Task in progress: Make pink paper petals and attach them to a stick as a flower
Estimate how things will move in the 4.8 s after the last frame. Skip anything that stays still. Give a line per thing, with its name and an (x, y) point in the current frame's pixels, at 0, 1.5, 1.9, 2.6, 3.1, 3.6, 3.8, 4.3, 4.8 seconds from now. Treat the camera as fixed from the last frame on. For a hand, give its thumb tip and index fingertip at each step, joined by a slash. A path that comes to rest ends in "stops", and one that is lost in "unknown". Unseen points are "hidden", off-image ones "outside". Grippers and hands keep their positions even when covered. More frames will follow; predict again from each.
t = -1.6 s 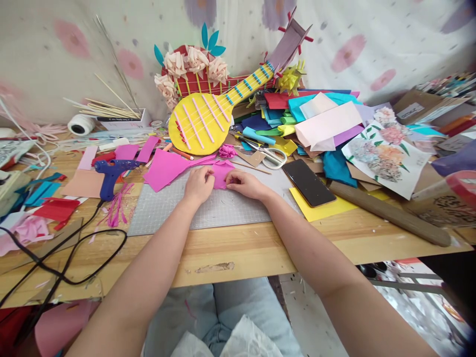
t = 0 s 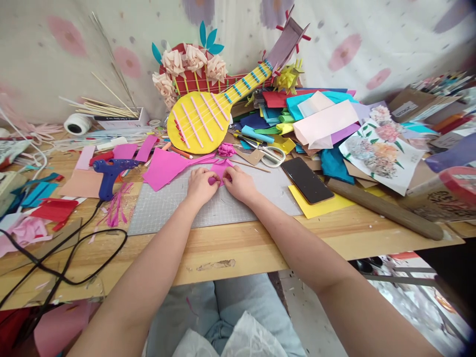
left hand: (218, 182)/(219, 180) (207, 180)/(213, 179) (218, 180)/(222, 178) (218, 180)/(222, 181) (219, 182)/(222, 179) (215, 178)/(220, 178) (205, 174)/(213, 174) (213, 181)/(216, 173) (216, 181)/(216, 169)

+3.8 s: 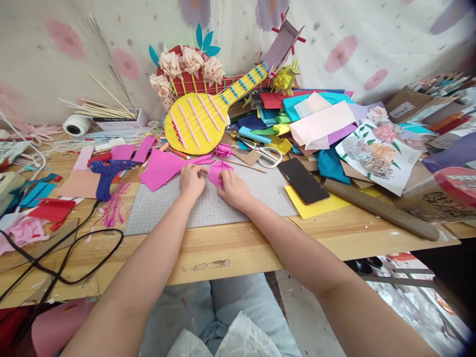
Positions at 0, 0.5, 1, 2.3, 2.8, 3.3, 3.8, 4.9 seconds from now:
left hand: (202, 175)/(209, 174) (210, 182)/(213, 173) (212, 182)/(212, 169) (209, 182)/(207, 165) (208, 178)/(203, 165) (208, 179)/(197, 163) (208, 178)/(211, 179) (202, 179)/(202, 170)
right hand: (221, 186)/(219, 180) (229, 179)/(225, 175) (220, 188)/(220, 176) (228, 181)/(225, 176) (227, 177)/(226, 173) (228, 178)/(226, 175) (228, 177)/(223, 177) (232, 178)/(226, 173)

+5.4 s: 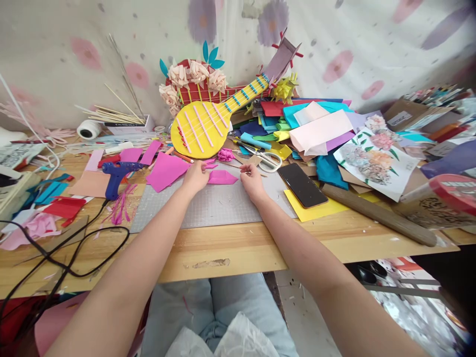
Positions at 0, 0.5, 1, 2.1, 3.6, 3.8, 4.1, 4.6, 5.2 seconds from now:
left hand: (208, 171)/(207, 165) (225, 171)/(220, 175) (221, 176)/(224, 171) (210, 184)/(214, 180) (210, 182)/(204, 171) (209, 182)/(206, 174) (210, 181)/(214, 182) (212, 183)/(214, 182) (207, 183)/(206, 174)
right hand: (243, 176)/(241, 169) (243, 176)/(241, 169) (245, 175)/(244, 168) (232, 183)/(226, 183) (228, 181)/(227, 179) (228, 181)/(227, 180) (227, 181)/(226, 181) (227, 183)/(227, 180) (235, 175)/(232, 172)

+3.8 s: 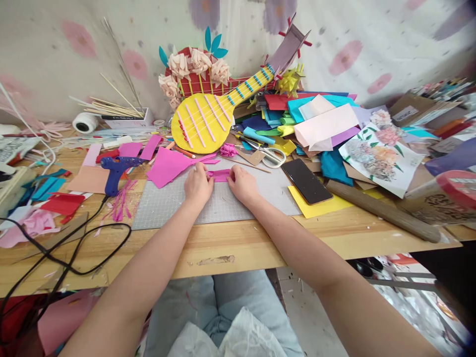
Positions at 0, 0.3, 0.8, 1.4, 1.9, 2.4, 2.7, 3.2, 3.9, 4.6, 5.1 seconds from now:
small pink paper piece: (220, 176) (221, 176) (222, 176) (221, 175) (220, 180) (219, 182) (218, 181) (217, 182) (217, 185) (218, 184) (216, 176)
left hand: (211, 178)/(208, 169) (212, 177)/(216, 178) (214, 179)/(216, 178) (209, 179)/(208, 169) (211, 175)/(209, 175) (212, 177)/(211, 172) (211, 177)/(212, 171) (214, 181)/(215, 171) (205, 185)/(212, 183) (213, 185)/(213, 184) (213, 169)/(211, 171)
right hand: (230, 177)/(229, 176) (229, 177)/(228, 176) (230, 179)/(229, 176) (237, 170)/(234, 167) (229, 173)/(226, 174) (227, 178)/(224, 175) (223, 178)/(221, 173) (221, 180)/(220, 174) (231, 183)/(226, 183) (225, 186)/(226, 185) (220, 178)/(224, 176)

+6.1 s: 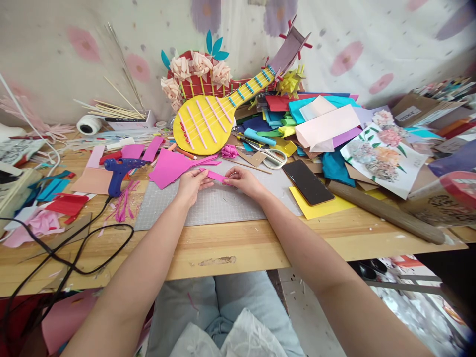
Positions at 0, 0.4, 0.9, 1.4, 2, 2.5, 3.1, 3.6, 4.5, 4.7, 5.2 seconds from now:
left hand: (211, 170)/(209, 172) (218, 175)/(214, 172) (222, 178)/(216, 172) (217, 175)/(212, 171) (219, 177)/(214, 172) (218, 177)/(214, 172) (222, 178)/(213, 166) (213, 174)/(206, 166) (215, 176)/(208, 166) (216, 176)/(209, 167) (207, 172)/(197, 165)
right hand: (222, 181)/(227, 178) (219, 181)/(223, 178) (217, 183)/(223, 180) (222, 182)/(228, 179) (221, 179)/(232, 183) (223, 182)/(225, 184) (219, 180)/(222, 183) (224, 182)/(227, 185) (224, 183)/(227, 186) (222, 181)/(222, 184) (236, 175)/(234, 180)

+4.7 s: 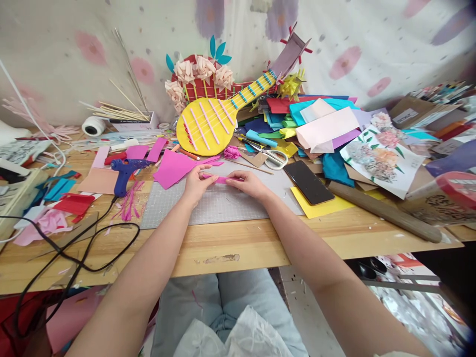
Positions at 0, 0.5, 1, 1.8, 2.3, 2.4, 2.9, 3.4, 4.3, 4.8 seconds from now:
small pink paper piece: (219, 179) (221, 176) (220, 179) (221, 182) (221, 180) (221, 181) (221, 181) (225, 160) stops
left hand: (220, 177)/(212, 167) (211, 172)/(201, 166) (217, 176)/(207, 167) (212, 182)/(209, 166) (208, 180)/(202, 165) (217, 186)/(211, 168) (216, 186)/(210, 170) (187, 170)/(180, 160) (179, 169)/(173, 160) (174, 164)/(163, 151)
right hand: (225, 181)/(225, 184) (239, 176)/(237, 180) (225, 179)/(226, 181) (229, 180)/(229, 182) (235, 179)/(234, 181) (232, 180)/(231, 182) (232, 181)/(233, 177) (238, 163)/(248, 152) (239, 165)/(245, 154) (241, 164)/(242, 159)

